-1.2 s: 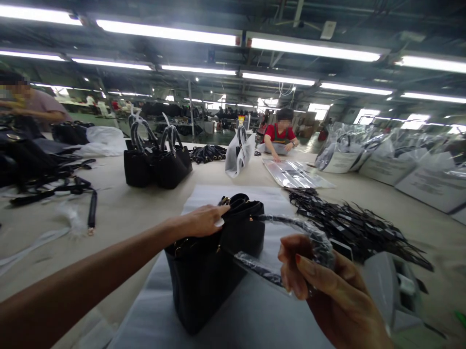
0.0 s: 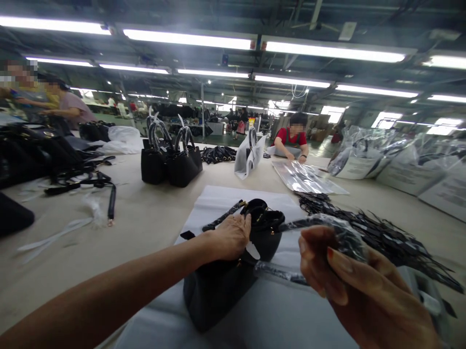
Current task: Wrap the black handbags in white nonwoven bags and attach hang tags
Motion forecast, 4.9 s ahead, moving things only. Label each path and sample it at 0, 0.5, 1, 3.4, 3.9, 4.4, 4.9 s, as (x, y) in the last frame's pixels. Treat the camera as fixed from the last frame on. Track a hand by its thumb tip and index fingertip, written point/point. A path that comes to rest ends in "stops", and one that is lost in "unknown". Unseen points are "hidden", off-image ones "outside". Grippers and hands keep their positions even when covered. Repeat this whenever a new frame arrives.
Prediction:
black handbag: (229, 271) (223, 256) (222, 264) hidden hidden (226, 303) outside
white serrated tie strip: (62, 233) (62, 233) (62, 233) (55, 237) (64, 216) (90, 159) (308, 219)
left hand: (238, 239)/(249, 218) (218, 206)/(213, 209) (215, 185)/(216, 191) (55, 248)/(44, 251) unknown
right hand: (331, 254)/(308, 238) (316, 232)/(301, 220) (306, 222)/(290, 211) unknown

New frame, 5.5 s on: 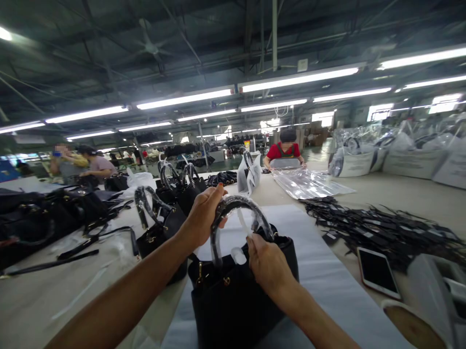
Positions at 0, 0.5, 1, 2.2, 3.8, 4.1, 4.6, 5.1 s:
black handbag: (240, 296) (235, 299) (234, 288) (222, 280) (234, 287) (238, 279) (253, 282) (299, 229)
white serrated tie strip: (243, 221) (233, 214) (240, 189) (234, 189) (238, 181) (235, 187) (259, 181) (282, 144)
left hand: (228, 187)/(230, 196) (230, 192)/(225, 204) (230, 189)/(232, 190) (229, 195)/(237, 190) (249, 219)/(254, 196) (242, 224)/(232, 183) (263, 192)/(267, 210) (281, 164)/(284, 177)
right hand: (249, 238)/(244, 245) (243, 220)/(240, 214) (238, 200)/(241, 205) (226, 193)/(237, 192) (234, 161)/(233, 173) (278, 194)/(277, 181) (286, 292)/(280, 281) (321, 263)/(313, 261)

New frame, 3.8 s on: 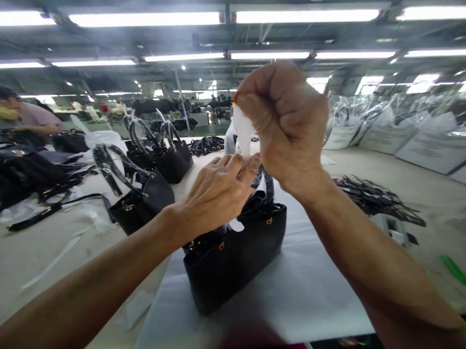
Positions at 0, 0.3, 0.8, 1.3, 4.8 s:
black handbag: (234, 257) (242, 251) (257, 248) (321, 195) (248, 220)
white serrated tie strip: (242, 134) (237, 142) (276, 139) (316, 96) (258, 122)
white nonwoven wrapping sheet: (284, 281) (284, 281) (284, 281) (284, 281) (244, 185)
left hand: (249, 184)/(258, 157) (244, 190)/(234, 136) (276, 151)/(275, 174) (299, 114)/(303, 132) unknown
right hand: (246, 91)/(244, 111) (297, 153)/(300, 134) (274, 249)/(270, 241) (306, 224)/(297, 222) (265, 199)/(262, 198)

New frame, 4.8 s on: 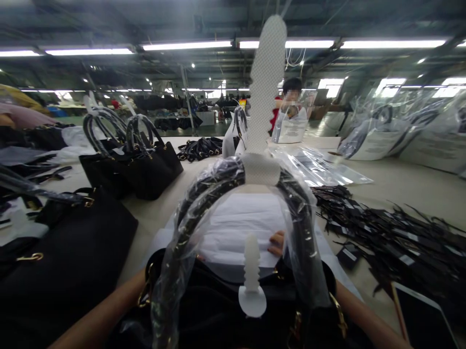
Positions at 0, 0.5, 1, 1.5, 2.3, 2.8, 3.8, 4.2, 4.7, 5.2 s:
black handbag: (237, 315) (237, 315) (237, 315) (237, 315) (233, 331) (231, 324) (212, 301) (218, 302) (229, 290) (242, 293)
white nonwoven wrapping sheet: (237, 228) (233, 229) (269, 282) hidden hidden hidden outside outside outside outside
right hand: (272, 246)/(267, 241) (278, 218)/(274, 219) (326, 212)/(320, 199) (245, 233)/(223, 195) outside outside outside outside outside outside

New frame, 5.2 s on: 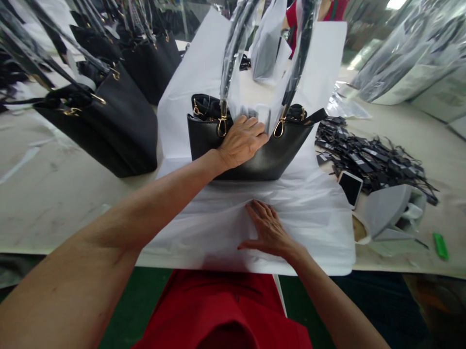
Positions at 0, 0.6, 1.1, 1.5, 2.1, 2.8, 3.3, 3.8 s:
black handbag: (251, 147) (249, 149) (248, 148) (247, 147) (245, 141) (242, 143) stops
white nonwoven wrapping sheet: (248, 199) (251, 198) (250, 198) (248, 198) (248, 155) (251, 145) (251, 143) (246, 142)
left hand: (264, 137)/(261, 144) (263, 138)/(260, 144) (262, 137)/(260, 143) (262, 138)/(259, 143) (275, 94)/(269, 105) (260, 143)/(265, 113) (259, 130)/(259, 118) (254, 136)/(266, 125)
right hand: (240, 246)/(245, 206) (257, 227)/(248, 210) (247, 266)/(238, 235) (257, 249)/(238, 235) (287, 107)/(279, 112) (279, 88)/(273, 98) (275, 130)/(271, 111) (265, 146)/(251, 141)

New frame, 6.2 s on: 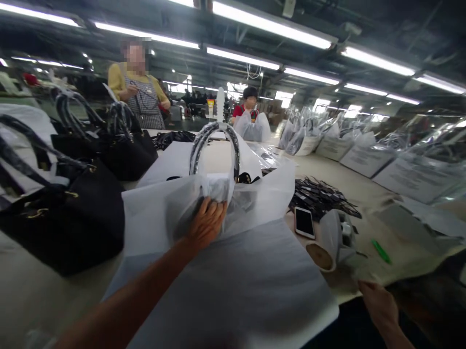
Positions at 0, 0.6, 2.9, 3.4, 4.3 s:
right hand: (362, 283)/(363, 290) (225, 206)/(228, 214) unknown

